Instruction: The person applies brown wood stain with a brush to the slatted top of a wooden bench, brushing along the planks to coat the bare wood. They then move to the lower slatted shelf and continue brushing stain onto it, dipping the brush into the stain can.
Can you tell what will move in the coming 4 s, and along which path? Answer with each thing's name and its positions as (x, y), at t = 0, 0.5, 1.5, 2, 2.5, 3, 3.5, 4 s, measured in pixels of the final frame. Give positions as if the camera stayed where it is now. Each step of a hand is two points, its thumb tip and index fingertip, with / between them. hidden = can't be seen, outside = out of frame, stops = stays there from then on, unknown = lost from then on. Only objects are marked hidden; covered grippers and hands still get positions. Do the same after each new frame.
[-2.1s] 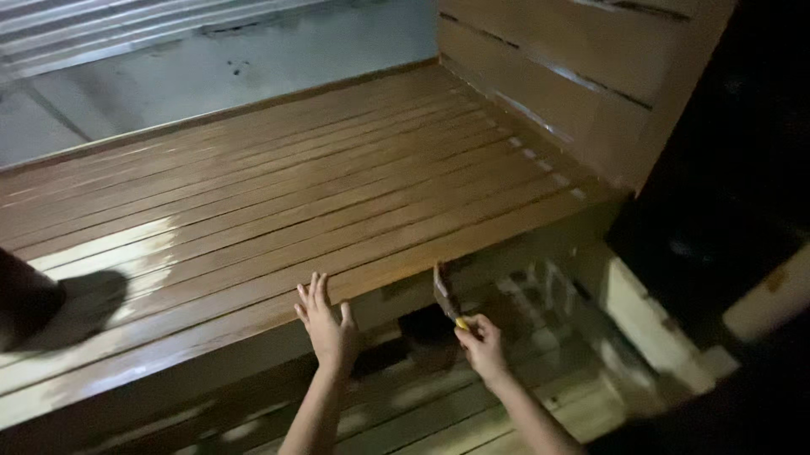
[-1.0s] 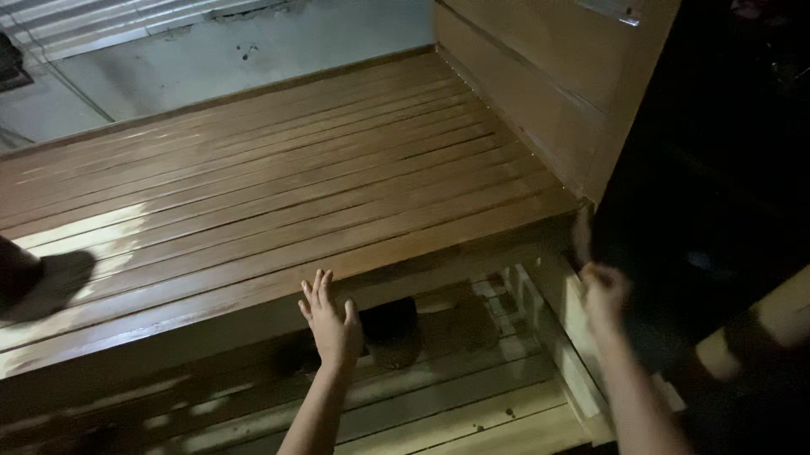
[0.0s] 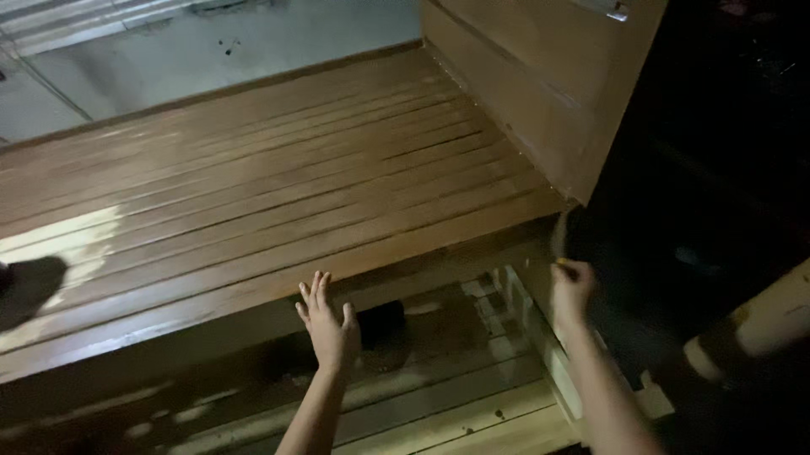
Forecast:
paintbrush with yellow handle: (561, 253) (487, 278) (516, 272) (491, 282) (583, 269) (439, 308) (581, 277) (507, 295)
left hand: (346, 302)/(326, 273) (351, 304)/(331, 274) (348, 308)/(328, 278) (356, 308)/(335, 279) (361, 313)/(342, 285) (364, 316)/(346, 288) (355, 319)/(336, 292) (369, 321)/(351, 294)
right hand: (557, 260)/(564, 257) (499, 297)/(501, 293) (530, 297)/(529, 290) (491, 299)/(497, 294) (590, 282)/(590, 278) (450, 324)/(450, 318) (585, 285)/(583, 279) (519, 310)/(516, 303)

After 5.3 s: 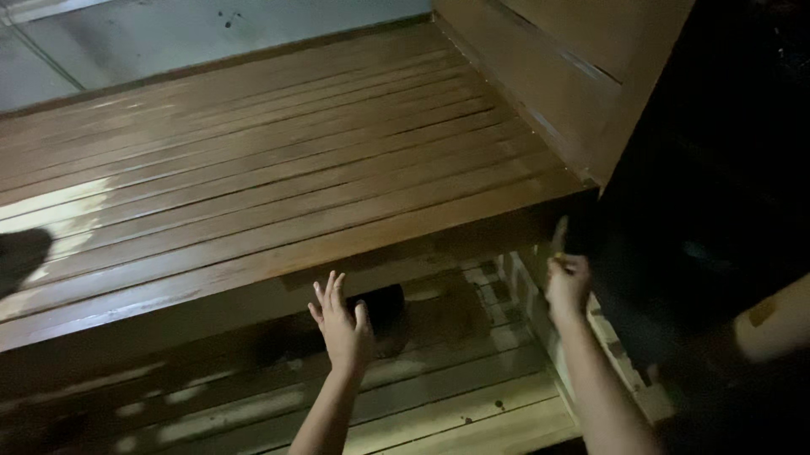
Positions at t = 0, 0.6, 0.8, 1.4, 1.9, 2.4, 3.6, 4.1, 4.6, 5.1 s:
paintbrush with yellow handle: (558, 250) (557, 243) (592, 237) (471, 271) (507, 250) (579, 235) (479, 281) (596, 261) (549, 271) (533, 278)
left hand: (359, 304)/(340, 274) (384, 288)/(365, 258) (371, 292)/(354, 261) (364, 299)/(343, 271) (359, 296)/(336, 268) (351, 297)/(328, 268) (359, 318)/(336, 291) (363, 322)/(342, 296) (344, 327)/(323, 300) (353, 321)/(332, 295)
right hand: (553, 260)/(558, 259) (580, 264)/(577, 256) (615, 257)/(614, 253) (483, 289)/(487, 285) (503, 264)/(509, 265) (575, 253)/(580, 246) (489, 295)/(493, 289) (596, 285)/(616, 268) (549, 289)/(569, 270) (538, 295)/(548, 281)

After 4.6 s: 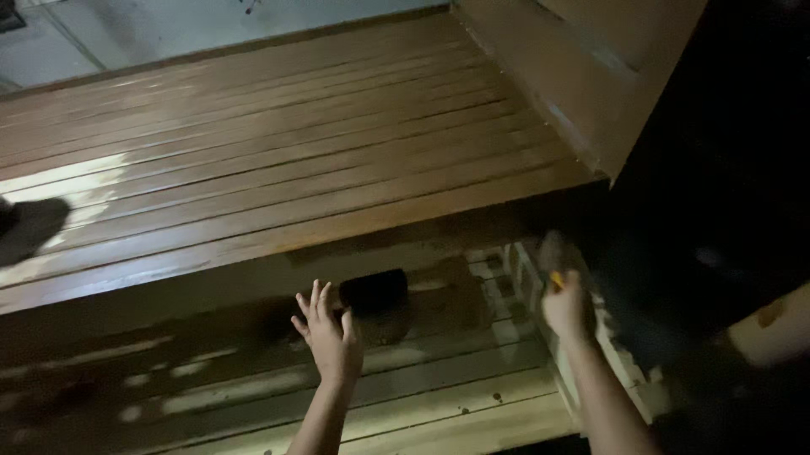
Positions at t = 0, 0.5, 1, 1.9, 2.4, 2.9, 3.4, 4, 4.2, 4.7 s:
paintbrush with yellow handle: (554, 268) (538, 274) (557, 266) (486, 282) (476, 278) (535, 256) (575, 260) (534, 271) (604, 240) (442, 271)
left hand: (347, 310)/(327, 283) (355, 305)/(336, 279) (359, 308)/(340, 279) (343, 316)/(326, 287) (324, 322)/(305, 294) (328, 320)/(309, 294) (343, 315)/(323, 287) (339, 312)/(321, 284) (342, 311)/(322, 283) (350, 306)/(329, 277)
right hand: (553, 286)/(575, 268) (542, 291)/(553, 277) (556, 281)/(566, 279) (485, 306)/(499, 290) (466, 297)/(479, 288) (518, 274)/(539, 262) (564, 285)/(576, 277) (530, 306)/(538, 304) (595, 264)/(609, 258) (452, 307)/(461, 296)

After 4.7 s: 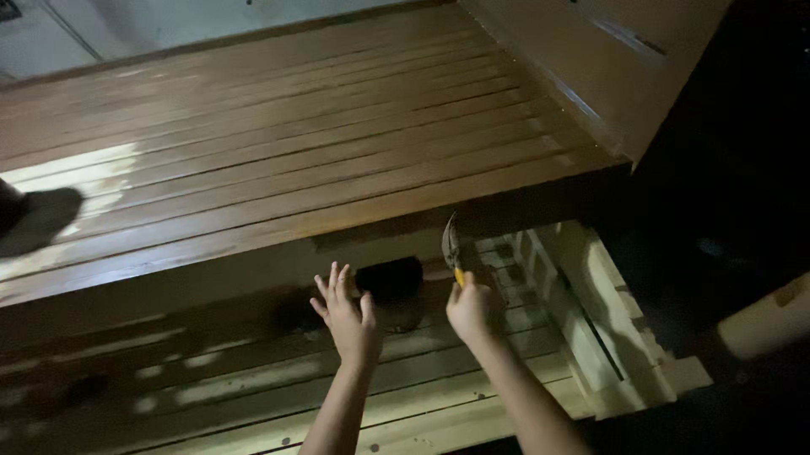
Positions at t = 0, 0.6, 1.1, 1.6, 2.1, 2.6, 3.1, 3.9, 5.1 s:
paintbrush with yellow handle: (454, 260) (572, 218) (529, 247) (615, 254) (635, 209) (536, 242) (620, 225) (615, 223) (434, 248)
left hand: (366, 294)/(345, 266) (343, 299)/(322, 272) (363, 288)/(343, 260) (366, 291)/(346, 265) (373, 290)/(354, 264) (358, 296)/(336, 269) (371, 292)/(352, 264) (340, 303)/(317, 277) (297, 324)/(272, 300)
right hand: (464, 296)/(473, 285) (557, 241)/(568, 225) (525, 282)/(527, 282) (606, 261)/(618, 258) (628, 230)/(640, 225) (519, 265)/(529, 254) (607, 249)/(622, 247) (598, 250)/(617, 238) (432, 278)/(437, 276)

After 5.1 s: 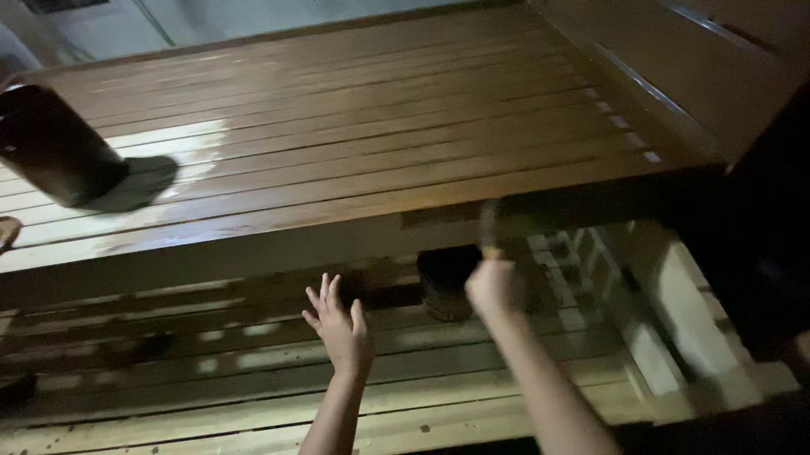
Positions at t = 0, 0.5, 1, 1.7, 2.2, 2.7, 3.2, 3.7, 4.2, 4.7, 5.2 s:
paintbrush with yellow handle: (490, 241) (599, 219) (563, 248) (437, 265) (619, 235) (452, 272) (692, 225) (628, 217) (442, 246) (600, 244) (660, 229)
left hand: (358, 301)/(336, 277) (353, 295)/(332, 270) (361, 295)/(340, 271) (359, 299)/(338, 275) (371, 303)/(352, 278) (366, 302)/(347, 278) (424, 283)/(407, 258) (408, 282)/(388, 256) (334, 306)/(313, 282) (380, 294)/(360, 269) (427, 274)/(409, 250)
right hand: (487, 271)/(491, 269) (578, 243)/(592, 231) (553, 279)/(568, 268) (443, 292)/(448, 292) (598, 255)/(616, 240) (457, 295)/(461, 286) (684, 240)/(693, 238) (605, 240)/(626, 225) (432, 277)/(445, 263) (593, 265)/(601, 256) (641, 245)/(654, 243)

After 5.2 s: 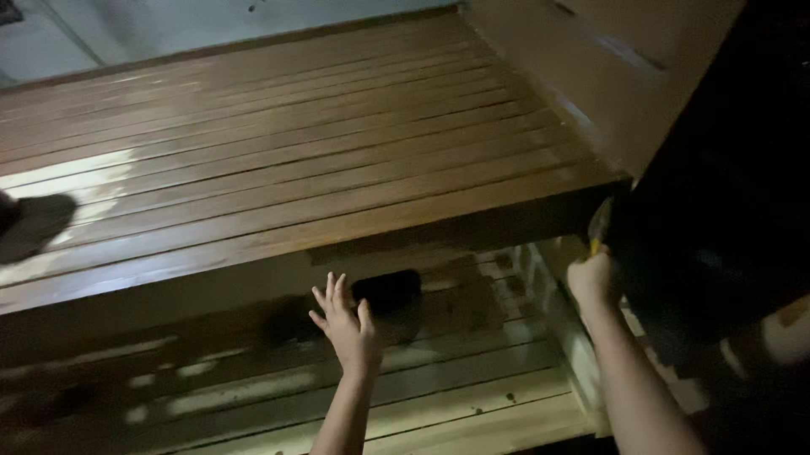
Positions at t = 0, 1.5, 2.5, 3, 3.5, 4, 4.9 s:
paintbrush with yellow handle: (596, 235) (610, 248) (516, 291) (543, 265) (349, 309) (291, 235) outside
left hand: (363, 300)/(343, 276) (351, 319)/(329, 295) (318, 335)/(297, 310) (329, 331)/(308, 307) (258, 357)/(233, 335) (136, 329)/(90, 312) outside
right hand: (579, 252)/(592, 249) (596, 262)/(612, 253) (509, 314)/(515, 301) (528, 276)/(549, 263) (357, 333)/(363, 322) (316, 253)/(322, 239) (12, 105)/(25, 106)

